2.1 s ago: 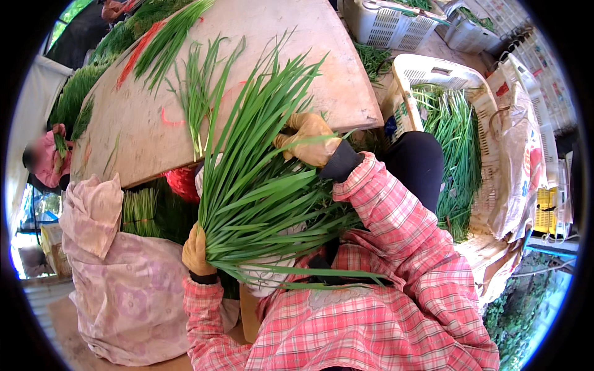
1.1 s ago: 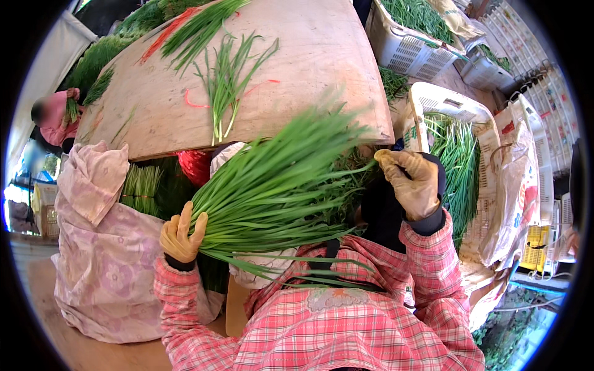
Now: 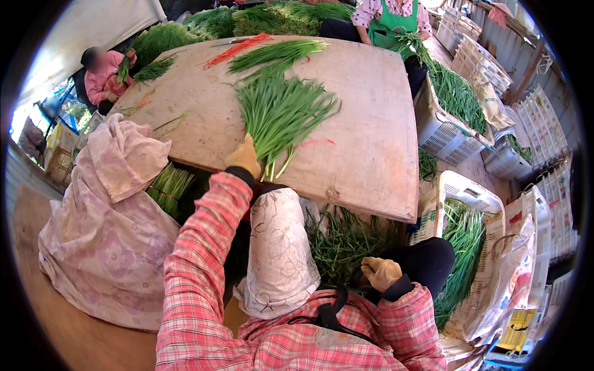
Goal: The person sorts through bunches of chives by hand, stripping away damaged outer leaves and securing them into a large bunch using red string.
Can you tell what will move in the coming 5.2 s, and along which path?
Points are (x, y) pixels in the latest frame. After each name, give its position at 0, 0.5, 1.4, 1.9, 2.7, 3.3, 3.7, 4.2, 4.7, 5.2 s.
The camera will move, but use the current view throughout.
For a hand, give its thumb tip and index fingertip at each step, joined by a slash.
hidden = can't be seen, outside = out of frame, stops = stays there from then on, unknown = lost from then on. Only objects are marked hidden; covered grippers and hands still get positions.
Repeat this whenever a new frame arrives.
bunch of cleaned chives: (278, 111) (287, 121) (279, 122) (281, 125) (281, 125) (281, 125) (281, 125) (281, 125) (281, 125) (292, 116)
red string: (314, 143) (314, 143) (314, 143) (314, 143) (314, 143) (314, 143) (314, 143) (317, 146) (333, 150) (333, 150)
left hand: (251, 157)/(244, 129) (264, 165)/(251, 138) (249, 151)/(250, 149) (251, 152)/(252, 151) (244, 170)/(256, 150) (232, 136)/(231, 127) (248, 130)/(244, 124) (243, 136)/(243, 126) (245, 133)/(246, 126) (289, 152)/(294, 122)
right hand: (363, 267)/(365, 264) (341, 200)/(342, 184) (282, 153)/(282, 153) (339, 208)/(338, 204) (335, 189)/(332, 190) (348, 163)/(350, 160) (339, 154)/(345, 143) (345, 159)/(347, 158) (347, 146)/(352, 146) (344, 141)/(343, 133)

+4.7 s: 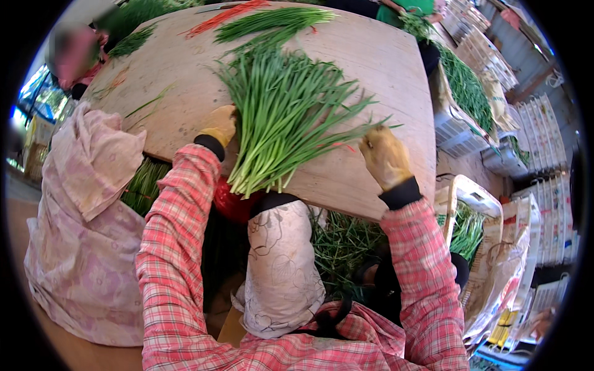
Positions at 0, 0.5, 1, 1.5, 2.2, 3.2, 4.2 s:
bunch of cleaned chives: (280, 113) (294, 100) (283, 97) (283, 97) (283, 111) (280, 100) (279, 99)
red string: (343, 146) (343, 146) (328, 142) (324, 165) (327, 162) (335, 171) (335, 171)
left hand: (233, 118)/(235, 109) (293, 150)/(302, 113) (299, 141)/(305, 114) (306, 132)/(305, 105) (226, 124)/(230, 119) (285, 169)/(290, 127) (331, 272)/(345, 253)
right hand: (364, 146)/(369, 146) (356, 135)/(355, 124) (344, 150)/(348, 148) (351, 177)/(348, 173) (359, 175)/(358, 172) (346, 224)/(343, 213) (438, 285)/(440, 284)

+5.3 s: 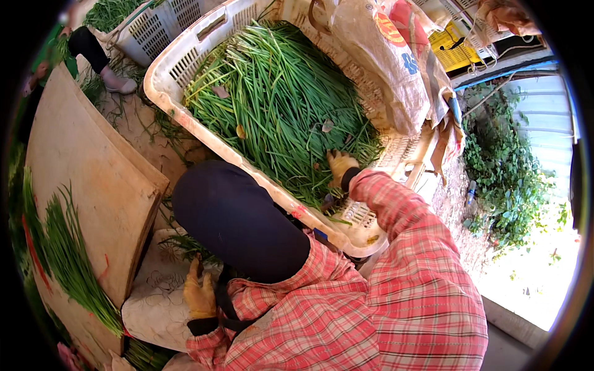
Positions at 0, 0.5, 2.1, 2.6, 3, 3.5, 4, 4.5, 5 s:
single chive stalk: hidden (363, 100) (148, 241) (125, 310) (98, 290) hidden hidden hidden hidden
bunch of untrimmed chives: (288, 79) (288, 79) (288, 79) (288, 79) (288, 79) (288, 79) (282, 66) (276, 58) (280, 58)
left hand: (207, 276)/(196, 259) (208, 274)/(196, 257) (190, 282)/(185, 272) (110, 308)/(108, 300) (99, 303)/(95, 303) (128, 312)/(121, 304) (202, 280)/(196, 271) (204, 274)/(199, 264) (204, 272)/(199, 263)
right hand: (332, 176)/(333, 151) (348, 104)/(342, 104) (173, 257)/(164, 249) (202, 280)/(195, 276) (206, 284)/(199, 280) (281, 121)/(297, 95) (238, 88)/(254, 47) (246, 75)/(259, 35) (244, 76)/(253, 38)

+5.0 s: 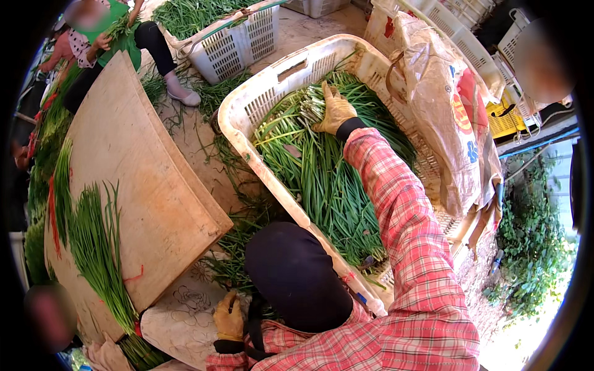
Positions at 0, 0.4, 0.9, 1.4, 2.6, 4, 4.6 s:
bunch of untrimmed chives: (351, 116) (347, 148) (349, 140) (370, 179) (61, 218) (130, 249) (130, 237)
single chive stalk: hidden hidden hidden hidden hidden (186, 162) (224, 128)
left hand: (236, 303)/(234, 293) (237, 302)/(235, 292) (236, 300)/(234, 291) (212, 219)/(225, 206) (69, 218)/(46, 143) (156, 279)/(165, 263) (154, 279)/(157, 264)
right hand: (314, 127)/(327, 89) (313, 147)/(312, 127) (312, 147)/(317, 119) (357, 183)/(374, 145) unknown

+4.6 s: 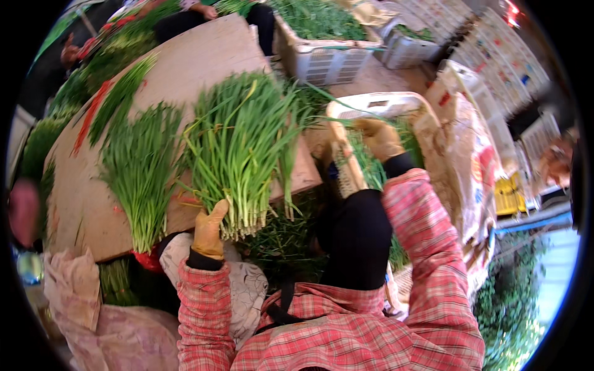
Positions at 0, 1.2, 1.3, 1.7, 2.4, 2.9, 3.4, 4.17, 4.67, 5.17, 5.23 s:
bunch of untrimmed chives: (241, 148) (234, 158) (234, 158) (234, 158) (234, 158) (234, 158) (234, 158) (234, 158) (237, 153) stops
single chive stalk: (348, 116) (276, 262) (255, 282) (218, 281) (188, 289) (194, 276) (115, 224) hidden hidden hidden hidden
left hand: (221, 201)/(223, 193) (288, 275)/(297, 264) (280, 274)/(289, 264) (240, 274)/(245, 262) (213, 280)/(215, 264) (233, 281)/(241, 269) (143, 234)/(153, 229) (194, 228)/(191, 214) (226, 195)/(237, 191) (232, 202)/(239, 201) (236, 203)/(244, 201)
right hand: (359, 140)/(350, 123) (273, 215)/(265, 213) (266, 238)/(260, 218) (279, 279)/(271, 268) (261, 286)/(255, 275) (248, 286)/(245, 279) (282, 277)/(280, 275) (295, 195)/(305, 184) (268, 175)/(274, 169) (285, 190)/(279, 169) (274, 180)/(278, 161)

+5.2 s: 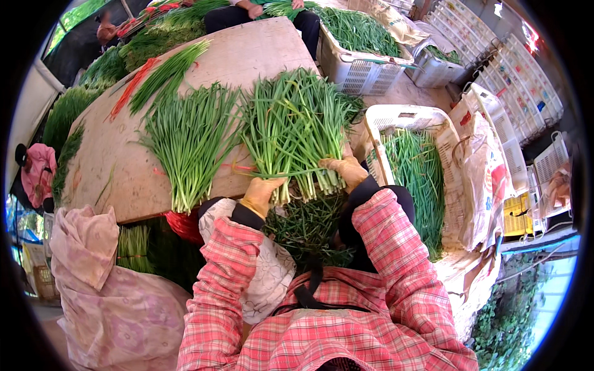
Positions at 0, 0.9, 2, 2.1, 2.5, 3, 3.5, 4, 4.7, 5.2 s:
bunch of untrimmed chives: (297, 132) (297, 133) (327, 140) (331, 139) (423, 90) (326, 176) (316, 196) (297, 168) (359, 79) (335, 82)
left hand: (282, 178)/(288, 179) (298, 180)/(301, 174) (270, 181)/(274, 176) (265, 179)/(266, 171) (255, 176)/(247, 165) (319, 231)/(324, 224) (316, 216)/(324, 207) (302, 199)/(304, 184) (348, 141)/(345, 109) (366, 88)/(361, 68)
right hand: (320, 162)/(323, 148) (304, 182)/(312, 170) (324, 187)/(321, 178) (334, 185)/(330, 175) (422, 149)/(417, 140) (324, 249)/(327, 232) (316, 290)/(317, 245) (308, 243)/(322, 191) (330, 147)/(332, 95) (314, 128)/(310, 99)

